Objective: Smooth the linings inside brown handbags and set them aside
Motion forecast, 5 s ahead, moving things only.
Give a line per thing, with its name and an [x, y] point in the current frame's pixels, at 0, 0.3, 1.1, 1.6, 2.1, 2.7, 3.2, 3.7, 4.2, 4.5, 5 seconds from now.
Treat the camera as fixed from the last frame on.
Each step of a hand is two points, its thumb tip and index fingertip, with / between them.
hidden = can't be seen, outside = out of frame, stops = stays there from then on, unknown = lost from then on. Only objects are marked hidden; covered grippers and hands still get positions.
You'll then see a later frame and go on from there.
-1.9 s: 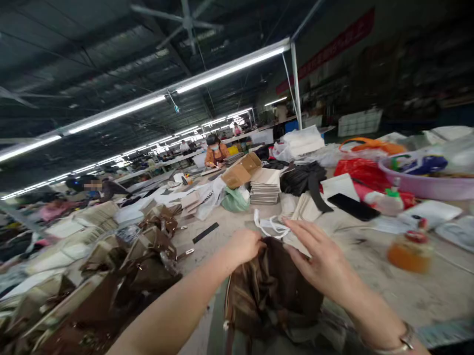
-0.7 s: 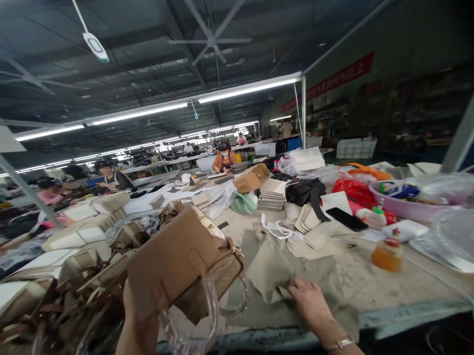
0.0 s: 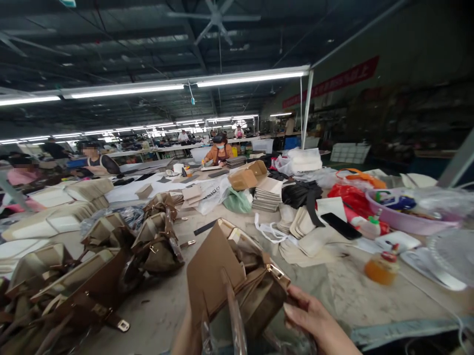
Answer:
brown handbag: [236, 286] [253, 280] [251, 296] [244, 288] [254, 297] [244, 301] [244, 296] [246, 292] stops
right hand: [284, 305]/[269, 285] [285, 298]/[278, 277] outside/[284, 332] [243, 296]/[246, 288] [275, 281]/[276, 287] [241, 275]/[239, 275] [242, 269]/[239, 271] [244, 268]/[248, 272] [242, 256]/[245, 261] stops

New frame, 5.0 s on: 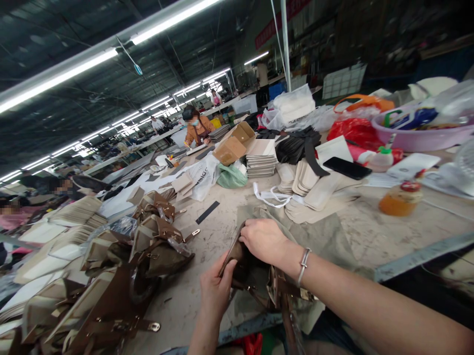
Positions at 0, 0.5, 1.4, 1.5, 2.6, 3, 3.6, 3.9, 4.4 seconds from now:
left hand: [233, 263]/[232, 251] [230, 257]/[233, 261] [232, 257]/[234, 263] [232, 258]/[234, 257] [236, 233]/[233, 241] [238, 234]/[236, 240] [242, 227]/[244, 227] [243, 226]/[244, 229] [247, 221]/[248, 221]
right hand: [242, 236]/[247, 240] [246, 231]/[249, 235] [244, 227]/[244, 226] [244, 227]/[242, 226] [250, 230]/[251, 226] [249, 222]/[253, 223] [250, 220]/[253, 221] [251, 219]/[252, 220] [263, 249]/[263, 221]

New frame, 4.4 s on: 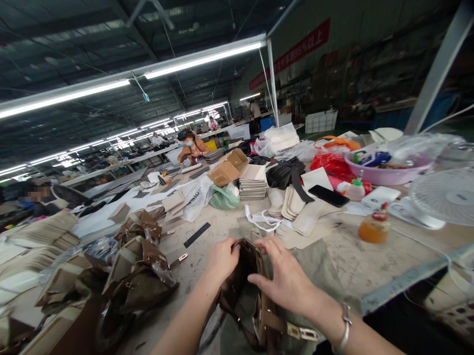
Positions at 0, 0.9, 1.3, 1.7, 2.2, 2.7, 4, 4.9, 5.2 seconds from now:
brown handbag: [248, 296] [259, 295] [261, 305] [254, 319] [261, 315] [263, 311] [270, 321] [265, 320] [263, 320]
left hand: [239, 245]/[240, 246] [236, 247]/[233, 255] [226, 263]/[221, 270] [221, 304]/[213, 291] [251, 275]/[253, 267] [252, 268]/[252, 274] [262, 299]/[266, 304] [268, 287]/[262, 299] [271, 286]/[264, 300]
right hand: [255, 276]/[255, 246] [297, 311]/[279, 252] [295, 303]/[272, 253] [291, 298]/[263, 265] [281, 288]/[273, 264] [281, 288]/[277, 272] [288, 296]/[284, 283] [292, 298]/[288, 294] [290, 302]/[280, 287]

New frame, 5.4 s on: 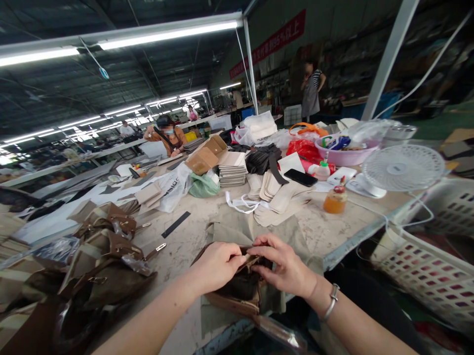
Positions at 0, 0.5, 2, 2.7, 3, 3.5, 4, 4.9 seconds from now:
left hand: [244, 257]/[238, 270] [243, 261]/[243, 266] [239, 265]/[247, 253] [241, 263]/[246, 260] [240, 260]/[245, 262] [237, 255]/[241, 261] [237, 251]/[239, 254] [235, 249]/[236, 251]
right hand: [260, 269]/[248, 253] [259, 271]/[249, 263] [256, 264]/[246, 258] [255, 263]/[247, 259] [255, 262]/[247, 258] [253, 260]/[246, 253] [253, 254]/[251, 238] [249, 250]/[249, 257]

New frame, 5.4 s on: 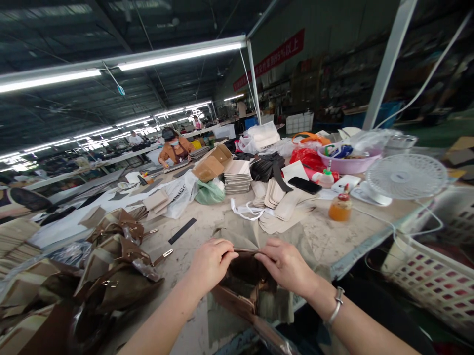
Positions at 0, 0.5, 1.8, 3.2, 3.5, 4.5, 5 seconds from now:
brown handbag: [244, 286] [244, 284] [235, 290] [236, 287] [235, 286] [238, 283] [231, 293]
left hand: [235, 253]/[235, 258] [233, 247]/[232, 253] [200, 271]/[212, 233] [227, 244]/[225, 246] [225, 250]/[224, 236] [216, 252]/[220, 244] [206, 263]/[212, 254]
right hand: [259, 255]/[263, 265] [259, 255]/[262, 266] [247, 255]/[256, 260] [237, 256]/[241, 252] [236, 244]/[243, 251] [220, 251]/[228, 248] [232, 247]/[238, 249]

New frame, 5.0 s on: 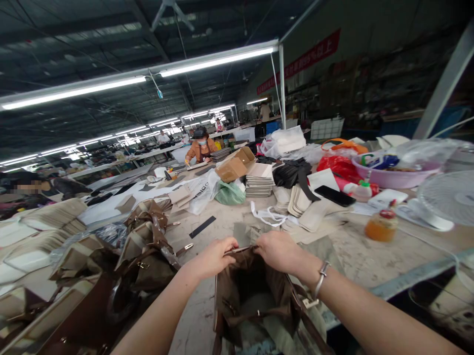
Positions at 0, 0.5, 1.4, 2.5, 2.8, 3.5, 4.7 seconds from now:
brown handbag: [256, 296] [269, 297] [272, 292] [266, 288] [269, 289] [272, 291] [273, 292]
left hand: [231, 261]/[237, 253] [245, 252]/[247, 251] [248, 244]/[249, 247] [243, 250]/[248, 248] [248, 249]/[250, 252] [246, 245]/[243, 256] [242, 243]/[244, 248]

